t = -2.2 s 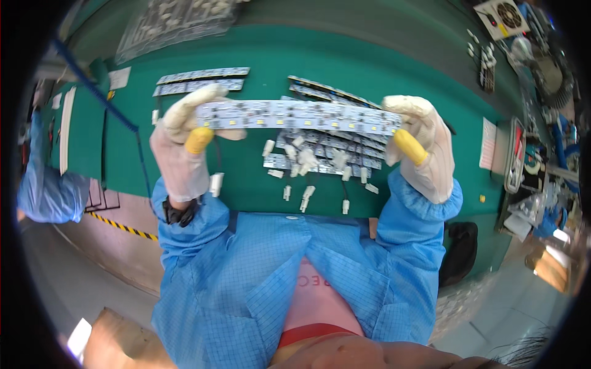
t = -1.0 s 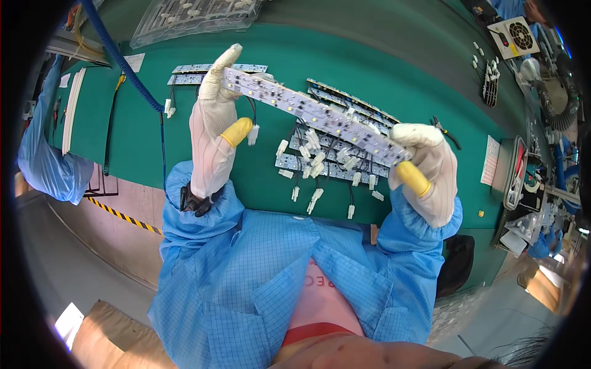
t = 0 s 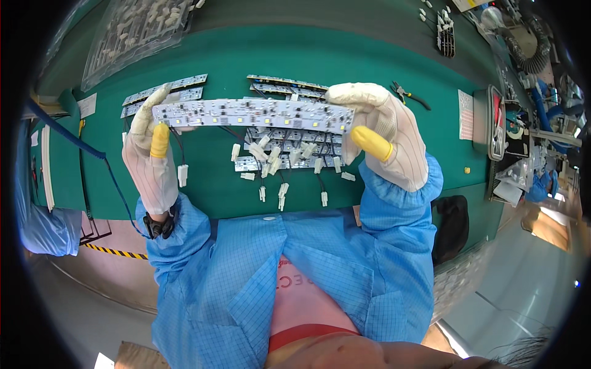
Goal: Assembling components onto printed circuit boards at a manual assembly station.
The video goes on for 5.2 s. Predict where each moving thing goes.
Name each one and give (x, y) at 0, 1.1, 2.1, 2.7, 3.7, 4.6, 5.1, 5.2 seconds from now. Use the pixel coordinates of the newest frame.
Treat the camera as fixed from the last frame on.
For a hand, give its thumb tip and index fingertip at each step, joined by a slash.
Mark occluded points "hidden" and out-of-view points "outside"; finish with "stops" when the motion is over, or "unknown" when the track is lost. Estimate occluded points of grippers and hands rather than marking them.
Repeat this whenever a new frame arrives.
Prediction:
white LED circuit board with wires: (253, 113) (263, 109) (175, 84) hidden hidden hidden hidden hidden
small bunch of LED circuit boards: (172, 89) (172, 89) (178, 99) (191, 90) hidden hidden hidden hidden
small bunch of LED circuit boards: (446, 34) (446, 34) (446, 34) (446, 34) (446, 34) (423, 6) (314, 50) (306, 51)
left hand: (163, 119)/(161, 88) (166, 120)/(192, 99) (161, 135)/(168, 82) (165, 113)/(168, 81) outside (195, 126)/(206, 112) (249, 67)/(252, 37) (262, 82)/(269, 65)
right hand: (356, 130)/(334, 94) (366, 88)/(336, 103) (390, 66)/(393, 51) (390, 73)/(387, 58) (390, 80)/(386, 71) (395, 19)/(406, 14) (341, 73)/(317, 57) (339, 77)/(320, 53)

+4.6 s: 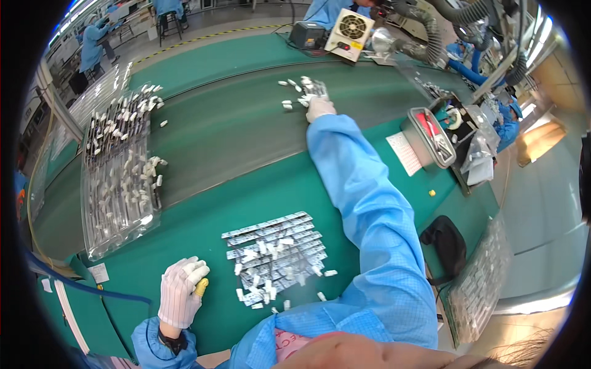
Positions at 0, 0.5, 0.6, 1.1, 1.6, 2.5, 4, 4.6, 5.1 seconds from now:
small bunch of LED circuit boards: (316, 94) (251, 204) (246, 211) (242, 213) hidden hidden hidden hidden hidden
white LED circuit board with wires: hidden hidden hidden (252, 187) (247, 233) (251, 242) (252, 253) (242, 252) (237, 241)
yellow and black cutting pliers: (346, 182) (346, 182) (346, 182) (346, 182) hidden hidden (270, 240) (344, 174) hidden
left hand: (200, 284)/(204, 273) (217, 235)/(208, 210) (231, 239)/(230, 223) (218, 249)/(200, 216) (214, 270)/(202, 239) (220, 282)/(205, 249) (218, 274)/(215, 250) (204, 275)/(204, 248) (206, 279)/(191, 248)
right hand: (304, 114)/(311, 102) (283, 199)/(259, 198) (283, 204)/(259, 196) (281, 182)/(278, 168) (301, 211)/(288, 188) (309, 207)/(300, 187) (283, 250)/(273, 217) (344, 177)/(344, 162) (293, 203)/(283, 187)

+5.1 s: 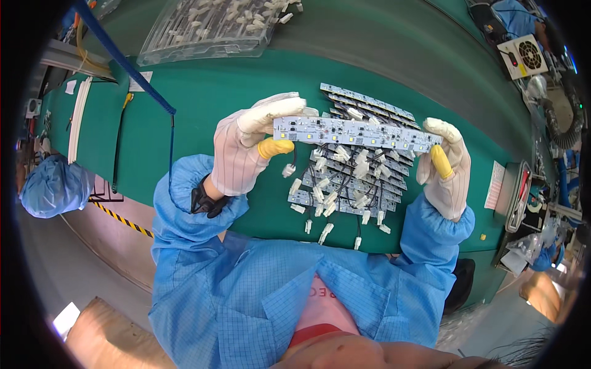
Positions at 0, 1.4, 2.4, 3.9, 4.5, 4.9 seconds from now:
white LED circuit board with wires: (356, 134) (362, 142) (369, 140) (349, 132) (357, 141) (359, 130)
left hand: (289, 149)/(290, 101) (265, 137)/(272, 91) (262, 116)/(276, 87) (281, 142)/(293, 100) (281, 95)/(281, 80) (262, 106)/(270, 77)
right hand: (440, 147)/(432, 124) (437, 171)/(425, 142) (455, 186)/(418, 139) (441, 150)/(425, 127) (436, 192)/(411, 146) (443, 172)/(418, 135)

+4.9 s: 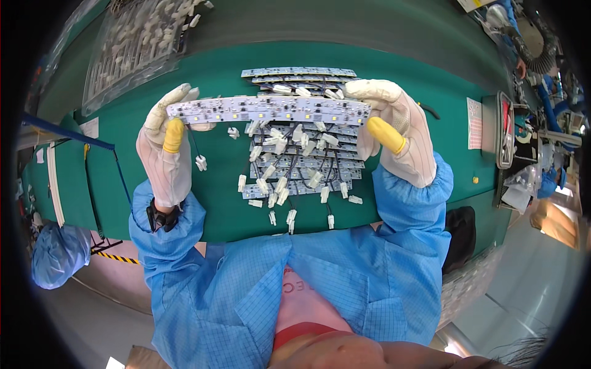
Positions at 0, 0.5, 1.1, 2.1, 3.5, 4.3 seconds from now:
white LED circuit board with wires: (268, 109) (258, 116) (273, 111) (156, 122) (139, 128) (139, 128)
white LED circuit board with wires: (298, 71) (298, 71) (298, 71) (299, 71) (264, 118) (278, 119)
left hand: (173, 121)/(183, 88) (187, 160)/(199, 106) (179, 116)/(194, 93) (113, 141)/(113, 121) (199, 155)/(210, 104) (186, 133)/(190, 94)
right hand: (382, 125)/(349, 91) (358, 88)/(340, 80) (379, 101)/(351, 111) (359, 70)/(353, 60) (389, 109)/(372, 83) (377, 128)/(366, 101)

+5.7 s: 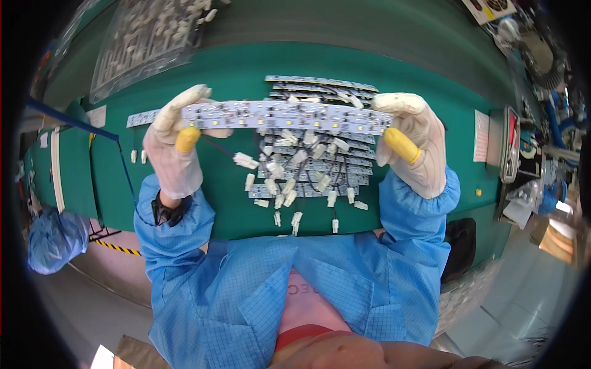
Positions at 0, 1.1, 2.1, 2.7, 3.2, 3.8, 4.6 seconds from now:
white LED circuit board with wires: (286, 115) (290, 122) (296, 125) (293, 115) (296, 103) (180, 98) (174, 98)
white LED circuit board with wires: (321, 81) (321, 81) (321, 81) (321, 81) (321, 81) (324, 81) (303, 127)
left hand: (195, 132)/(197, 86) (203, 100)/(210, 81) (213, 101)/(219, 95) (183, 127)/(215, 92) (194, 124)/(221, 98) (134, 108)/(137, 96) (204, 104)/(271, 96)
right hand: (390, 133)/(380, 102) (388, 161)/(370, 114) (373, 147)/(376, 146) (394, 113)/(378, 117) (393, 95)/(374, 90) (370, 88)/(367, 76) (396, 129)/(401, 115)

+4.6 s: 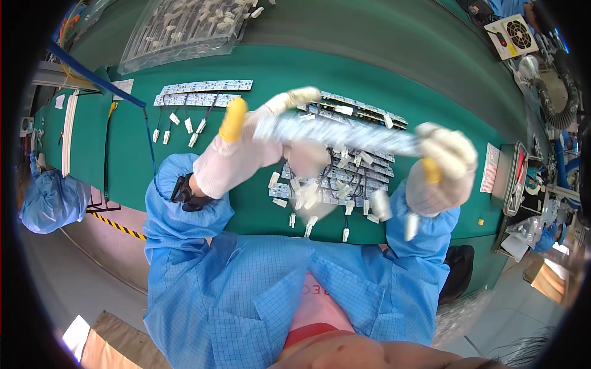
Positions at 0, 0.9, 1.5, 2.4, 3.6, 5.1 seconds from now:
white LED circuit board with wires: (340, 136) (338, 130) (334, 129) (331, 131) (326, 123) (326, 117)
left hand: (257, 96)/(308, 102) (281, 159)/(277, 108) (265, 148)/(268, 103) (249, 130)/(257, 100) (253, 133)/(255, 90) (243, 95)/(256, 84)
right hand: (419, 150)/(426, 137) (429, 135)/(417, 112) (420, 147)/(416, 123) (426, 156)/(409, 132) (426, 149)/(408, 114) (423, 142)/(401, 131)

